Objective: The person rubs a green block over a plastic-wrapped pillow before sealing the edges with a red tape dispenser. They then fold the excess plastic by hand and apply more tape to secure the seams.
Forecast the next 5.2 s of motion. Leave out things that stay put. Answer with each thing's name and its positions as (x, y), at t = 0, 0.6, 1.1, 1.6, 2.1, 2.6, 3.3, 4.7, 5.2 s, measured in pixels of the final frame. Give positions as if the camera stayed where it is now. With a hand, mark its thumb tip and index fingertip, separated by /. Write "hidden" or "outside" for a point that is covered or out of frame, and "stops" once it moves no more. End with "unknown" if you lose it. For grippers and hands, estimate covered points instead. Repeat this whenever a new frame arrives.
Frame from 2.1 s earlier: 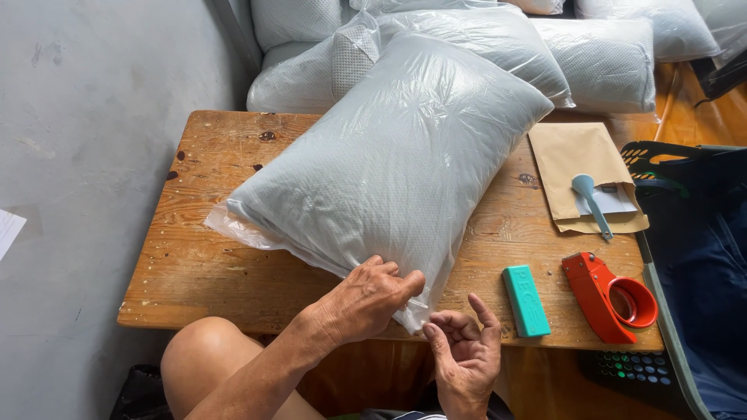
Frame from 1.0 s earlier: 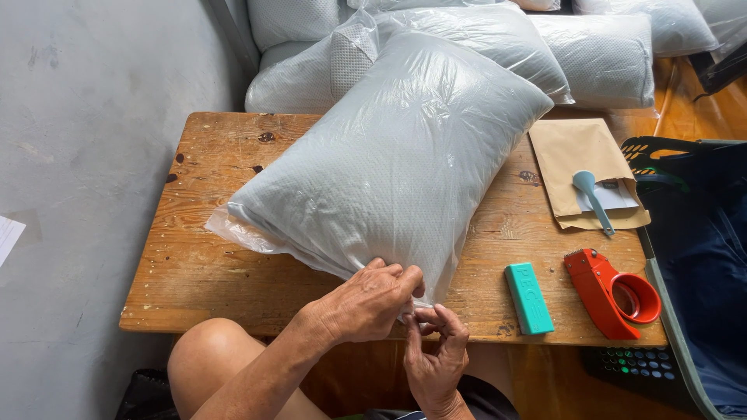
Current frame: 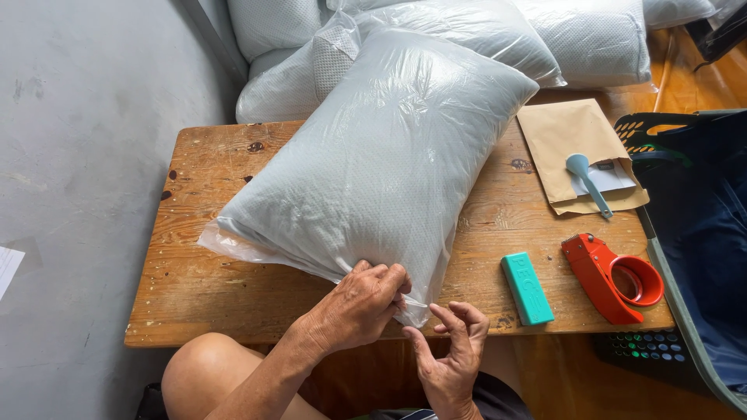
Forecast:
plastic-wrapped white pillow: (378, 167) (379, 169) (387, 170) (389, 166) (396, 164) (397, 162) (391, 164) (396, 179) (403, 172)
left hand: (399, 299)/(401, 291) (398, 301)/(400, 295) (404, 302)/(409, 292) (408, 299)/(424, 271) (417, 292)/(422, 263) (419, 275)/(416, 263) (403, 302)/(366, 292) (446, 338)/(418, 326) (319, 295)/(309, 292)
right hand: (407, 329)/(430, 309) (408, 319)/(411, 322) (409, 316)/(413, 318) (424, 309)/(423, 314) (423, 300)/(422, 310) (419, 290)/(437, 277) (420, 281)/(428, 277) (471, 278)/(488, 261) (436, 283)/(448, 259)

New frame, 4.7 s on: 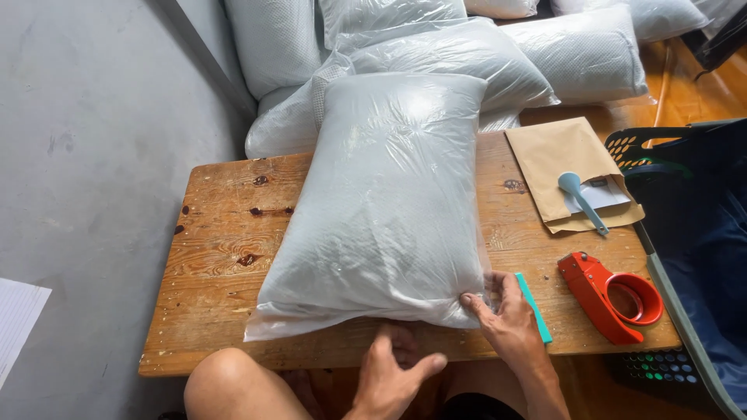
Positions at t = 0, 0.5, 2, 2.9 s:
plastic-wrapped white pillow: (385, 204) (388, 197) (404, 201) (401, 197)
red tape dispenser: (608, 296) (608, 296) (595, 286) (490, 403)
left hand: (441, 358)/(414, 347) (315, 319)/(305, 317) (351, 312)/(332, 320) (370, 370)/(359, 357)
right hand: (464, 297)/(483, 280) (428, 303)/(438, 280) (574, 281)/(617, 274) outside/(481, 399)

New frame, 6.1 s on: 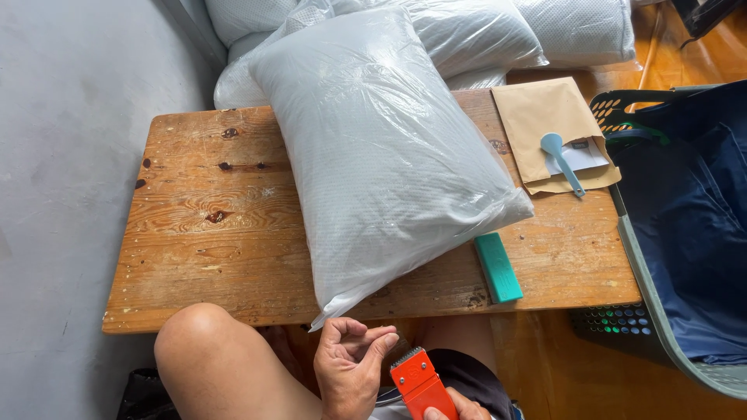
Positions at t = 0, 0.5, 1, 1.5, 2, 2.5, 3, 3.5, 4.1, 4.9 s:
red tape dispenser: (425, 390) (424, 388) (489, 360) (561, 330) (593, 254) (602, 261) stops
piece of clear tape: hidden hidden hidden hidden (410, 312) (421, 334) (512, 292) (482, 275) (453, 255) (447, 260)
left hand: (393, 334)/(366, 333) (396, 331)/(369, 331) (411, 358)/(411, 371) (415, 379)/(433, 379) (367, 351)/(373, 323) (351, 377)/(391, 341) (430, 269)/(419, 237) (406, 238)/(416, 254) (439, 268)/(416, 248) (417, 259)/(417, 236)
right hand: (428, 408)/(427, 414) (428, 411)/(422, 390) unknown

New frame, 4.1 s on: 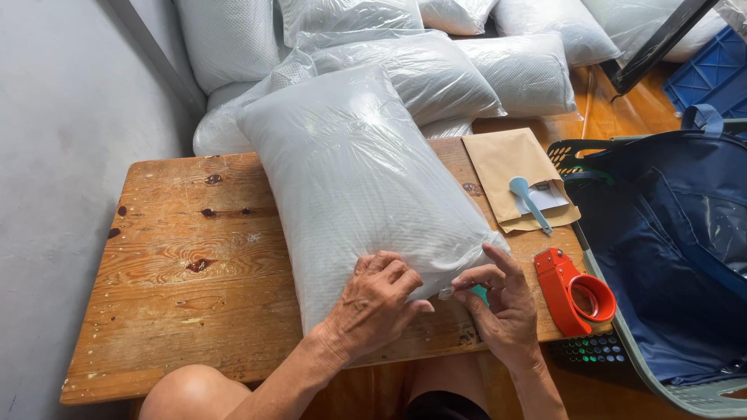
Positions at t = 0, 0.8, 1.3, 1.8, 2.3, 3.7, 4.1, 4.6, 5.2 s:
plastic-wrapped white pillow: (364, 204) (377, 202) (379, 199) (377, 202) (374, 201) (377, 205) (371, 203) stops
piece of clear tape: (446, 293) (442, 299) (430, 295) hidden hidden hidden hidden hidden hidden
left hand: (433, 306)/(410, 288) (410, 298)/(409, 276) (407, 298)/(407, 275) (423, 301)/(406, 273) (414, 293)/(401, 279) (428, 328)/(426, 283) (405, 291)/(404, 291) (402, 284)/(392, 292) (407, 282)/(396, 282)
right hand: (460, 292)/(487, 246) (449, 301)/(501, 245) (439, 292)/(469, 238) (432, 291)/(456, 242) (431, 289)/(456, 251) (445, 289)/(434, 288) (423, 273)/(423, 278) (419, 269)/(421, 274) (415, 267)/(419, 272)

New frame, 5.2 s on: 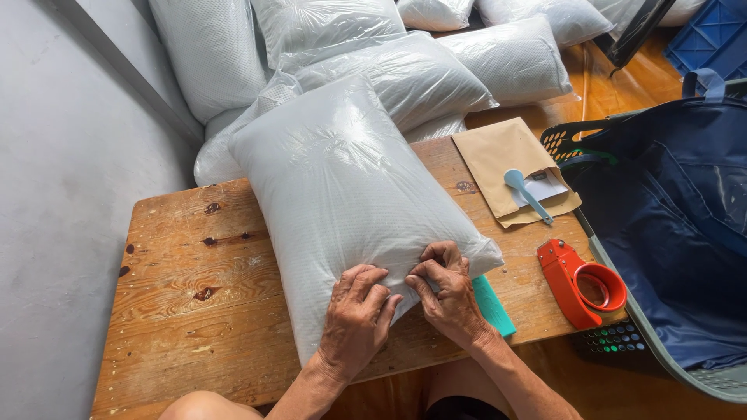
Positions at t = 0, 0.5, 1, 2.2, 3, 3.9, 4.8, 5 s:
plastic-wrapped white pillow: (354, 215) (352, 212) (354, 214) (352, 212) (353, 211) (348, 215) (334, 218) (331, 221)
left hand: (399, 293)/(388, 295) (382, 282)/(365, 275) (379, 279)/(376, 265) (402, 287)/(377, 264) (385, 282)/(376, 266) (322, 374)/(319, 369) (309, 371)/(304, 373) (305, 351)/(301, 357)
right hand: (408, 276)/(412, 281) (391, 270)/(420, 254) (387, 266)/(419, 252) (404, 283)/(419, 252) (412, 265)/(422, 246) (333, 361)/(319, 341) (317, 356)/(313, 364) (300, 351)/(298, 357)

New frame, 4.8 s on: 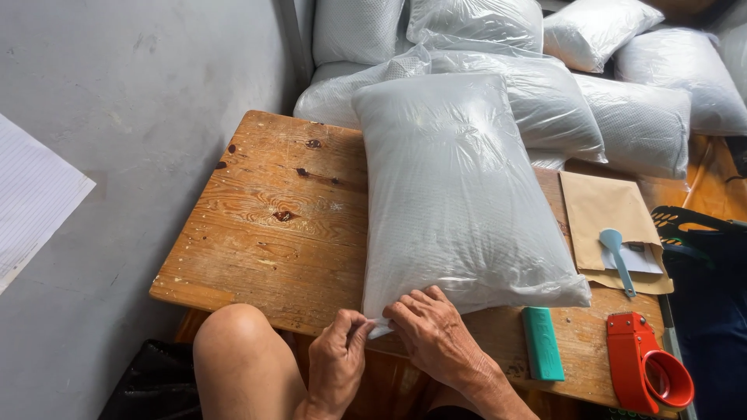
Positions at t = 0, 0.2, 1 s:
left hand: (373, 325)/(367, 326) (373, 306)/(366, 310) (398, 316)/(382, 314)
right hand: (395, 315)/(391, 321) (388, 305)/(382, 309) (524, 314)/(538, 304)

